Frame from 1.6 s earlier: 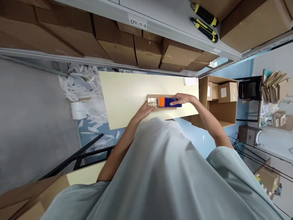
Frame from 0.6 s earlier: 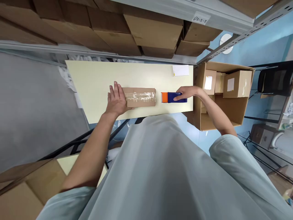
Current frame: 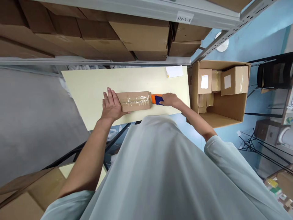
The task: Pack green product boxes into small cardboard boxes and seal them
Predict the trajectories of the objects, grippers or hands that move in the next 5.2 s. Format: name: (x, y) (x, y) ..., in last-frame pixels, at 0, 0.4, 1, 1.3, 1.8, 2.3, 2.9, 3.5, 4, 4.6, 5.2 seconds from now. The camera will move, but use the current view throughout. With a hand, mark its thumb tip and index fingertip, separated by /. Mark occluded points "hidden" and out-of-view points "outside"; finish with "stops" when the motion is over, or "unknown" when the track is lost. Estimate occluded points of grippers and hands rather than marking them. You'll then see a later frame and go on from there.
small cardboard box with white and teal label: (133, 101) (134, 101) (116, 107) (116, 107) (124, 100) (131, 101) (132, 102) (129, 96) (132, 100) (133, 100) (125, 96)
orange and blue tape dispenser: (160, 100) (141, 74) outside outside outside stops
left hand: (138, 110)/(112, 91) (140, 111)/(117, 90) (121, 38)/outside (116, 48)/outside (114, 101)/(100, 96) (123, 99)/(120, 99) (119, 104)/(117, 100) (112, 109)/(113, 106) (117, 113)/(117, 108) (117, 112)/(117, 108) (105, 105)/(105, 100)

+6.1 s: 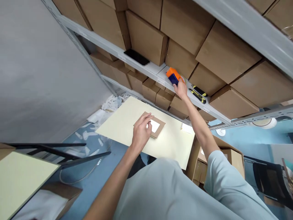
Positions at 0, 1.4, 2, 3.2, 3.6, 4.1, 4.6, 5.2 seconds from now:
small cardboard box with white and teal label: (154, 126) (154, 126) (154, 126) (149, 122) (145, 119) (144, 120) (146, 121) (146, 129)
orange and blue tape dispenser: (174, 77) (153, 147) (171, 151) (171, 144) (150, 143) (149, 146) (174, 147) (155, 144)
left hand: (148, 123)/(155, 118) (142, 145)/(145, 145) (146, 148)/(147, 149) (161, 126)/(153, 126) (149, 126)/(141, 119) (156, 126)/(147, 123) (153, 130)/(139, 119) (140, 145)/(141, 123)
right hand: (171, 83)/(175, 81) (154, 155)/(155, 151) (170, 156)/(174, 157) (167, 149)/(169, 148) (149, 148)/(150, 146) (151, 150)/(147, 150) (174, 150)/(175, 151) (160, 146)/(157, 146)

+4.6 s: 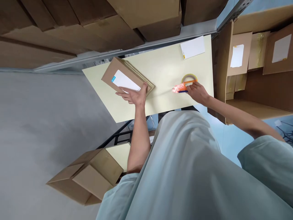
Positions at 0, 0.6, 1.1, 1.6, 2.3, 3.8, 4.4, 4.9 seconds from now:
small cardboard box with white and teal label: (128, 80) (139, 90) (137, 94) (139, 93) (129, 92) (139, 98) (135, 116) (135, 116)
orange and blue tape dispenser: (185, 86) (163, 96) (165, 104) (194, 90) (163, 98) (163, 78) outside outside
left hand: (146, 86)/(118, 86) (148, 109)/(124, 89) (145, 78)/(126, 74) (150, 80)/(136, 76) (151, 105)/(139, 90) (157, 99)/(138, 94) (96, 36)/outside outside
right hand: (187, 91)/(188, 89) (169, 97)/(165, 97) (169, 105)/(168, 105) (198, 93)/(196, 92) (168, 102)/(163, 101) (166, 87)/(164, 80) outside unknown

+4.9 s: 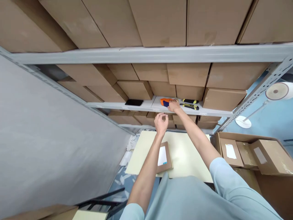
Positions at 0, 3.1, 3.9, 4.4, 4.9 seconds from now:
small cardboard box with white and teal label: (163, 157) (168, 152) (173, 150) (175, 152) (179, 154)
left hand: (166, 116)/(167, 116) (162, 142)/(161, 149) (168, 149)/(167, 149) (171, 158)/(166, 152) (172, 154)/(169, 150)
right hand: (168, 105)/(169, 104) (182, 147)/(180, 149) unknown

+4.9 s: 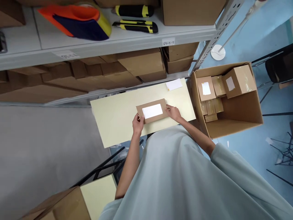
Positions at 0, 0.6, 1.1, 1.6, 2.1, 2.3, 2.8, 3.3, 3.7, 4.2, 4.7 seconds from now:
white adhesive label: (174, 84) (174, 84) (173, 84) (183, 78) (185, 79) (185, 80) (185, 80) (190, 81) (195, 83) (158, 105) (150, 119)
left hand: (145, 114)/(140, 111) (158, 98)/(157, 93) (161, 92)/(161, 88) (178, 91)/(177, 82) (177, 89)/(178, 81) (177, 89)/(178, 81) (179, 89)/(178, 80) (179, 89)/(178, 80) (185, 88)/(182, 83) (157, 111)/(157, 116) (124, 124)/(133, 121)
right hand: (166, 107)/(165, 106) (171, 91)/(168, 90) (171, 85)/(169, 85) (189, 75)/(188, 77) (190, 76)/(189, 80) (192, 79)/(190, 83) (192, 79)/(190, 84) (197, 80)/(194, 85) (197, 87)/(194, 89) (157, 116)/(155, 113) (146, 118)/(156, 120)

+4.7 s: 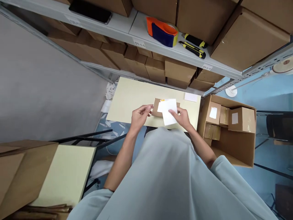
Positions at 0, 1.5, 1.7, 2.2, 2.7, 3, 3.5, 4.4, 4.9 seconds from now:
white adhesive label: (169, 112) (135, 104) (128, 101) (129, 105) (139, 103) (149, 98) (161, 105) (168, 112) (168, 111)
white label backing paper: hidden (122, 100) (106, 95) (52, 67) (51, 79) hidden hidden hidden hidden
left hand: (152, 106)/(154, 108) (135, 109)/(137, 111) (114, 105)/(116, 106) (72, 80)/(69, 81) (101, 77)/(104, 80) (138, 99)/(144, 105) (158, 107)/(155, 110) (167, 115)/(164, 117) (164, 118)/(163, 117)
right hand: (168, 109)/(171, 115) (139, 105)/(141, 108) (135, 99)/(139, 102) (131, 105)/(134, 109) (143, 105)/(148, 109) (147, 109)/(150, 112) (166, 112)/(165, 115) (170, 112)/(172, 115) (175, 115)/(175, 118)

